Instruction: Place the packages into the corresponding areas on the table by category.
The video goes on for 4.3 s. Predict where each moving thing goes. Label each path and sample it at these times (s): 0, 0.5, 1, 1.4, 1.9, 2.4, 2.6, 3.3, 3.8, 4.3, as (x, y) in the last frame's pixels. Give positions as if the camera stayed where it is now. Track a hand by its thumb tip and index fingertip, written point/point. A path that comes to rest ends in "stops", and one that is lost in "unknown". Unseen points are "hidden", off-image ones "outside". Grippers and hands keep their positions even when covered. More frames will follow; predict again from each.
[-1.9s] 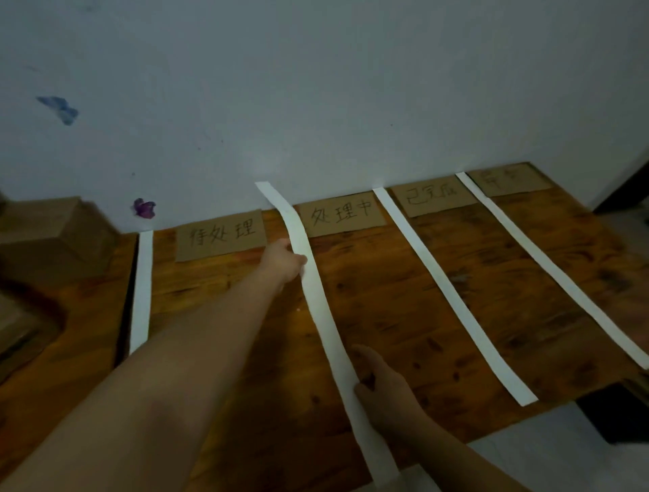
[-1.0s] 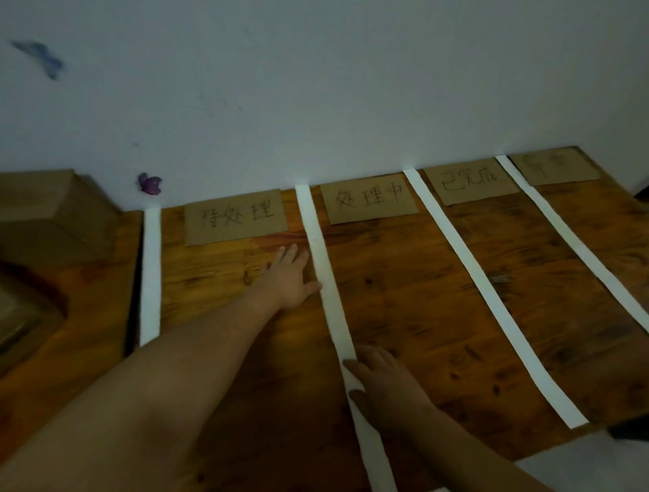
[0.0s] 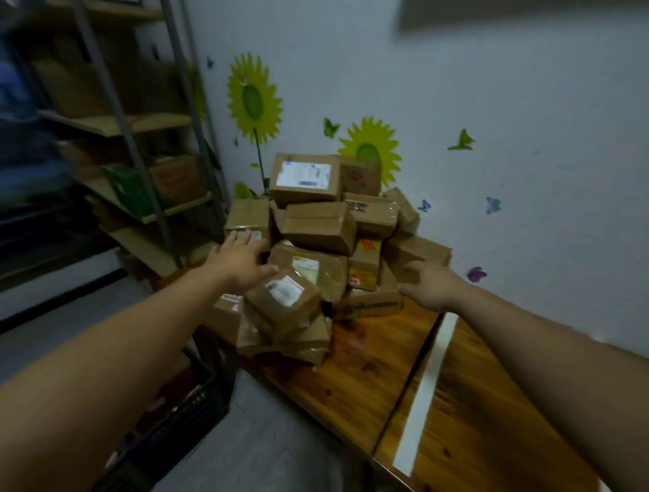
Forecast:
cardboard box with white label and blue mark: (306, 178) (306, 178) (303, 161) (271, 130) (314, 153) (628, 210) outside (505, 348) (504, 348) (491, 341)
left hand: (279, 264)/(267, 233) (256, 188)/(238, 172) (282, 175)/(279, 167) (239, 145)/(232, 121) (274, 182)/(268, 134) (508, 229)/(503, 213) (577, 256)/(565, 246) (475, 357)/(475, 336) (482, 357)/(477, 331) (468, 309)/(453, 287)
right hand: (393, 283)/(404, 263) (320, 187)/(335, 171) (322, 168)/(333, 156) (297, 143)/(310, 115) (351, 174)/(375, 119) outside outside (517, 375)/(527, 345) (517, 371)/(526, 346) (499, 324)/(512, 307)

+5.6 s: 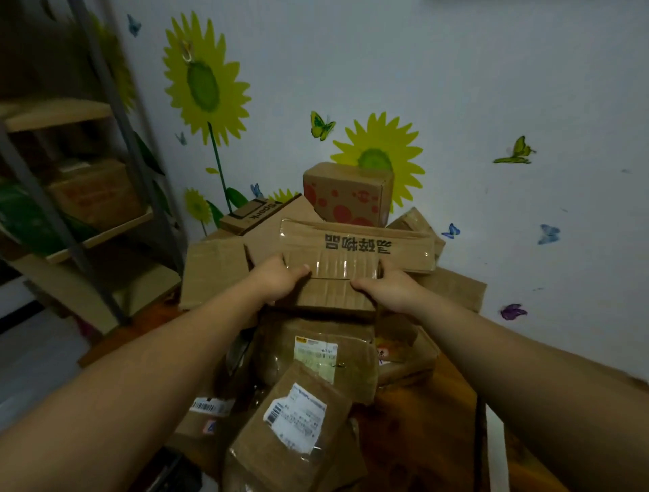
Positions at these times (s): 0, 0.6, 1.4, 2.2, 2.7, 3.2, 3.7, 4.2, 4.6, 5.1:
cardboard box with handwriting and yellow-cornered label: (327, 284) (331, 278) (578, 405) outside outside hidden hidden hidden hidden outside
left hand: (309, 261)/(296, 260) (283, 253)/(280, 255) (454, 324)/(444, 282) outside outside unknown
right hand: (351, 278)/(370, 258) (390, 262)/(407, 253) outside outside outside unknown

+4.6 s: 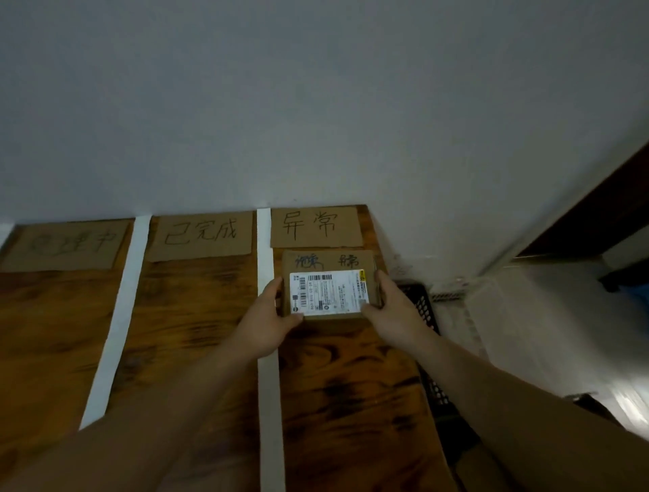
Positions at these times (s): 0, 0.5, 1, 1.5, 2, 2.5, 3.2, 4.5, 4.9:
cardboard box with handwriting and yellow-cornered label: (329, 289) (325, 271) stops
left hand: (302, 315)/(290, 274) (301, 289)/(293, 260) (127, 300)/(95, 271) unknown
right hand: (360, 301)/(363, 270) (351, 282)/(362, 252) (250, 238)/(267, 207) outside outside outside outside unknown

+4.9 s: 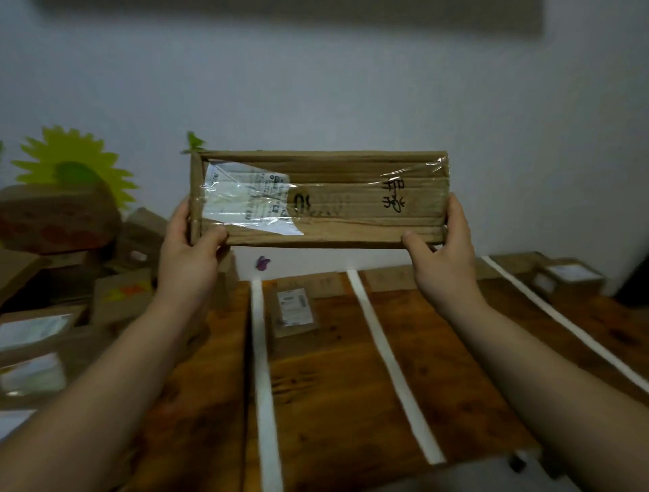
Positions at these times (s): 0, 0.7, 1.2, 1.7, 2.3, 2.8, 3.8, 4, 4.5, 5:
long taped cardboard box with printed characters: (319, 200) outside outside (633, 260) (640, 314) (611, 304) hidden hidden hidden hidden
small cardboard box with torn white label: (15, 426) (15, 426) (15, 426) (15, 426) (15, 426) (15, 426) (15, 426) (15, 426) (15, 426) outside
left hand: (221, 228)/(198, 192) (635, 247)/(613, 218) (614, 240)/(595, 224) (621, 260)/(594, 249) outside/(614, 309) (614, 302)/(583, 292) (567, 330)/(509, 321) (503, 384)/(434, 389) (192, 453)/(109, 463) outside
right hand: (404, 227)/(430, 190) outside outside outside outside outside (576, 274)/(542, 255) (518, 297)/(480, 273) (288, 306)/(267, 283) (64, 405)/(75, 373)

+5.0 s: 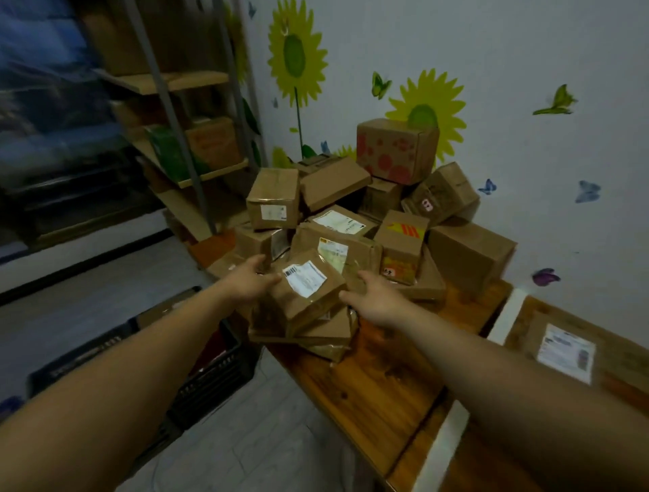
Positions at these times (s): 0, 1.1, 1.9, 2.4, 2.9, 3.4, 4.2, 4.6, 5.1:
small cardboard box with torn white label: (302, 287) (554, 369) outside outside (640, 424) (642, 424) (646, 432) stops
left hand: (283, 270)/(266, 253) (508, 375)/(497, 333) outside (646, 459)/(631, 382) (629, 442)/(615, 379) (629, 441)/(608, 371) (309, 251)/(304, 228) (312, 252)/(305, 237) (309, 249)/(302, 242)
right hand: (342, 288)/(355, 271) (578, 396)/(625, 341) outside outside outside outside (369, 271)/(390, 256) (353, 267)/(378, 253) (367, 264)/(386, 252)

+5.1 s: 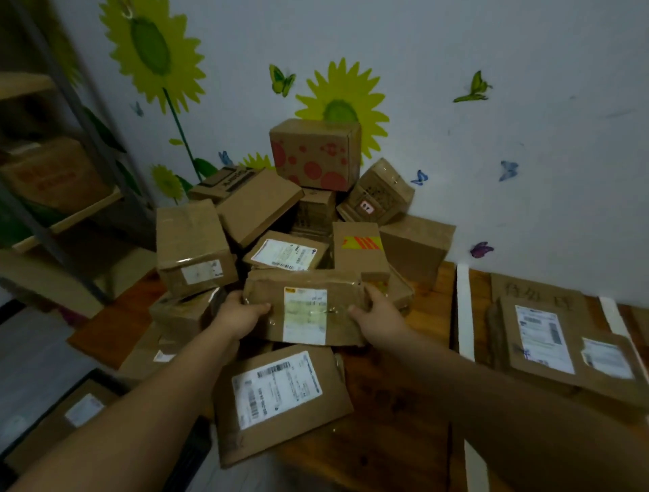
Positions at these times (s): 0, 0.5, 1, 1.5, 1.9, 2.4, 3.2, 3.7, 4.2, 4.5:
worn taped package with yellow-green label: (305, 309) (381, 277) (489, 338) outside outside outside outside outside hidden hidden
left hand: (268, 303)/(251, 293) (318, 284)/(298, 243) (420, 352)/(392, 300) outside outside outside outside (624, 426)/(555, 361) outside outside
right hand: (347, 302)/(359, 279) (459, 283)/(468, 263) (580, 372)/(606, 330) outside outside outside outside outside outside/(348, 487) outside

